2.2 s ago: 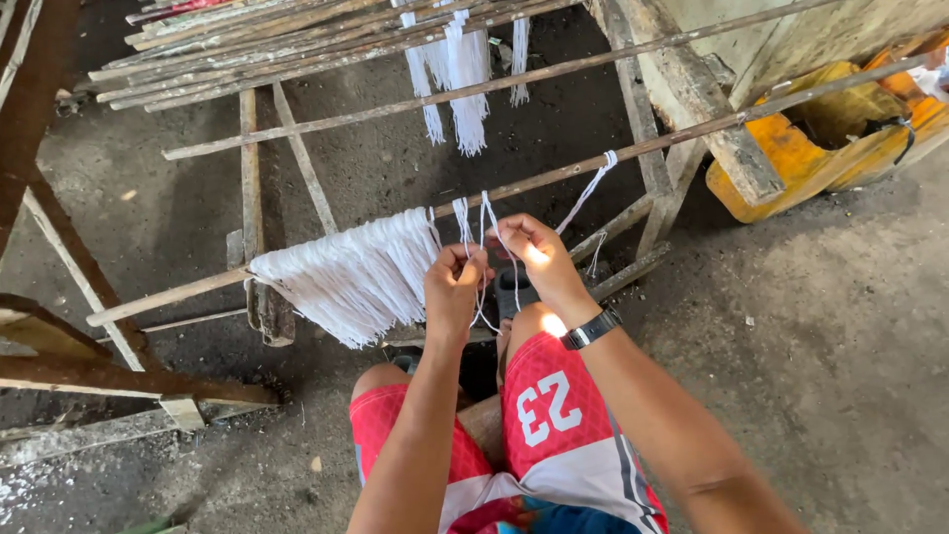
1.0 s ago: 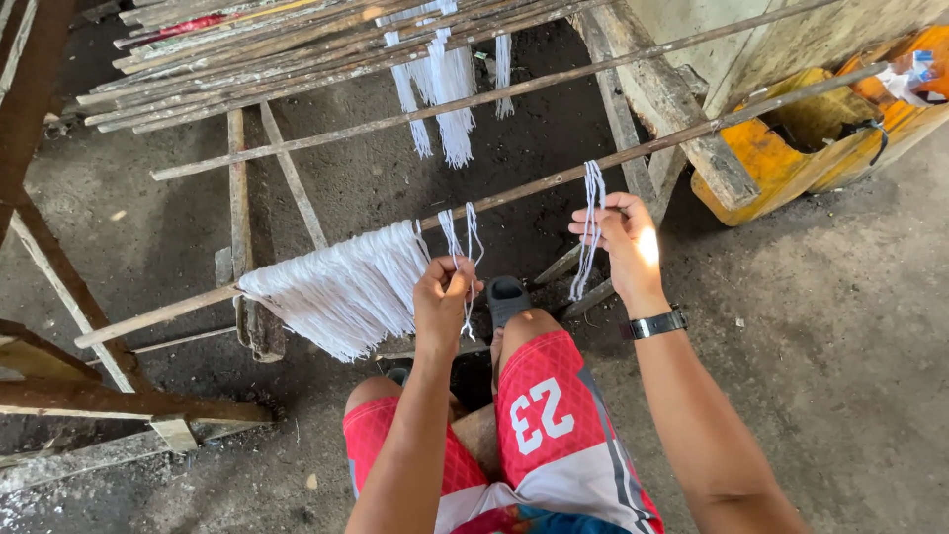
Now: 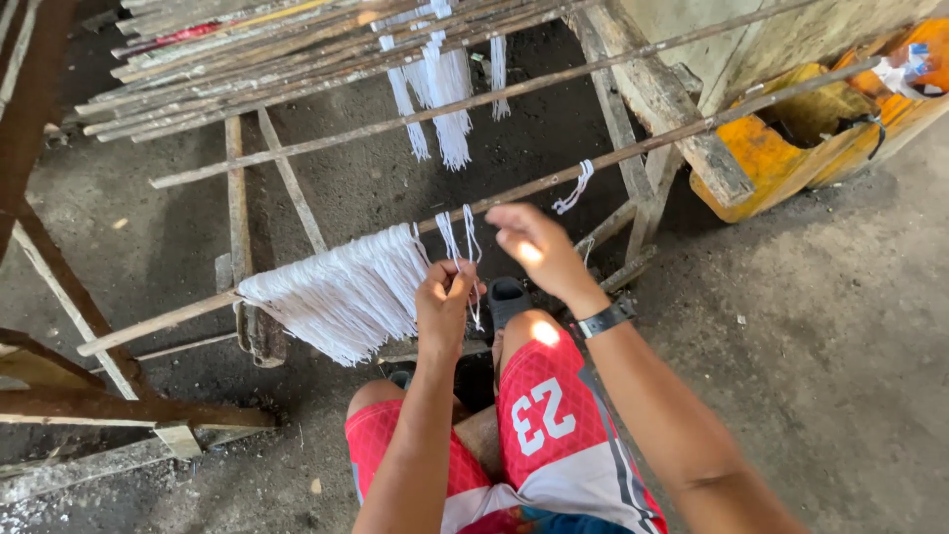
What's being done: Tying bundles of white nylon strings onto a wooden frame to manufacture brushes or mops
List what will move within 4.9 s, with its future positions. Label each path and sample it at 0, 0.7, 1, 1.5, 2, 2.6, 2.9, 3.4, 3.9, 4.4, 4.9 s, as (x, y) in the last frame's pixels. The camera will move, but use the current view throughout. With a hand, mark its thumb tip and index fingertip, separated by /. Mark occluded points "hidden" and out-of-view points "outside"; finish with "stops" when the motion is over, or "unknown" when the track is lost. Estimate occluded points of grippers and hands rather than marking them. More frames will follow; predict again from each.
small white string bundle: (472, 246) (490, 240) (519, 238) (524, 244) (508, 250) (508, 251) (514, 252) (515, 252) (519, 250) (506, 233) (504, 240)
small white string bundle: (454, 260) (457, 252) (453, 245) (462, 260) (483, 262) (478, 263) (479, 264) (470, 267) (478, 264) (472, 259) (459, 257)
left hand: (466, 267)/(472, 271) (448, 267)/(451, 257) (464, 251)/(450, 244) (461, 245)/(461, 242) (511, 268)/(508, 262) (502, 266)/(502, 271) (506, 266)/(504, 269) (466, 247)/(468, 252) (474, 253)/(476, 254) (468, 253)/(476, 252) (461, 254)/(466, 258)
right hand: (506, 235)/(491, 217) (490, 221)/(489, 224) (516, 220)/(513, 224) (522, 237)/(523, 228) (512, 248)/(514, 246) (515, 244)/(514, 241) (508, 247)/(505, 245) (506, 248)/(509, 237) (517, 243)/(512, 234) (488, 238)/(484, 216) (486, 235)/(485, 231)

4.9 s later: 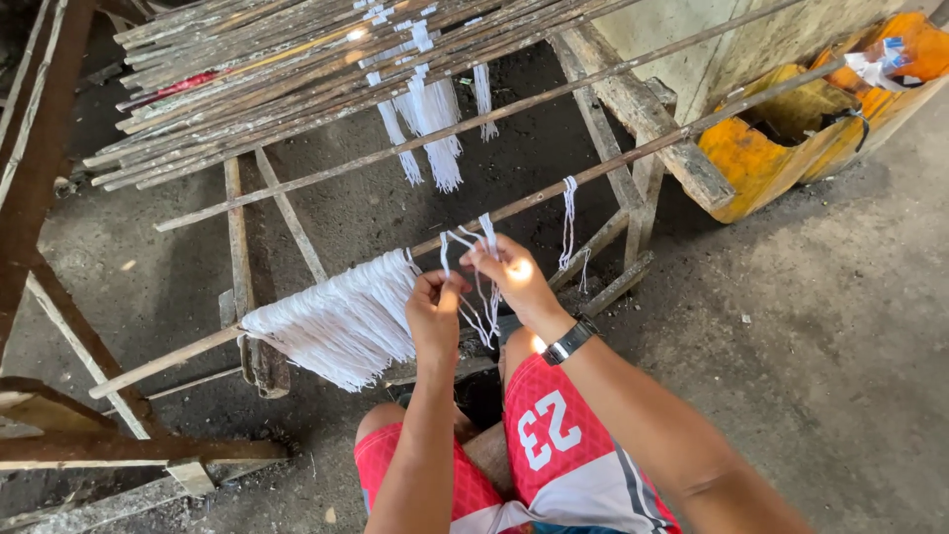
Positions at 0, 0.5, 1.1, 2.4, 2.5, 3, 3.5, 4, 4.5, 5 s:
small white string bundle: (492, 260) (519, 267) (518, 257) (487, 275) (485, 277) (474, 281) (498, 268) (600, 203) (566, 227) (566, 227)
small white string bundle: (451, 279) (453, 285) (480, 268) (463, 280) (465, 281) (460, 283) (472, 240) hidden hidden hidden
thin white string bundle: hidden hidden hidden hidden hidden hidden hidden hidden (418, 284) (477, 291)
left hand: (452, 275)/(457, 279) (453, 276)/(456, 273) (506, 260)/(502, 255) (454, 271)/(468, 271) (457, 275)/(465, 275) (456, 281)/(456, 278) (485, 305)/(487, 306) (694, 513)/(740, 526) (399, 326)/(406, 305) (433, 290)/(422, 271)
right hand: (475, 256)/(474, 252) (521, 253)/(509, 240) (519, 260)/(517, 253) (494, 256)/(489, 252) (491, 257)/(488, 250) (476, 266)/(469, 254) (494, 255)/(487, 239) (613, 238)/(615, 231) (408, 280)/(415, 261) (477, 247)/(481, 246)

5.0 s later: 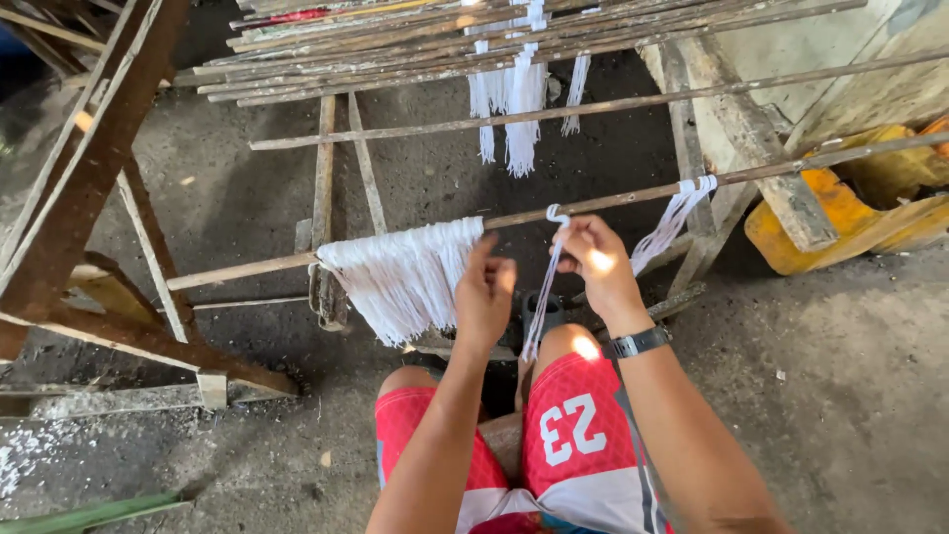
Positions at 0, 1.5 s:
left hand: (509, 263)/(499, 243) (536, 286)/(537, 284)
right hand: (560, 231)/(563, 232) (555, 272)/(553, 271)

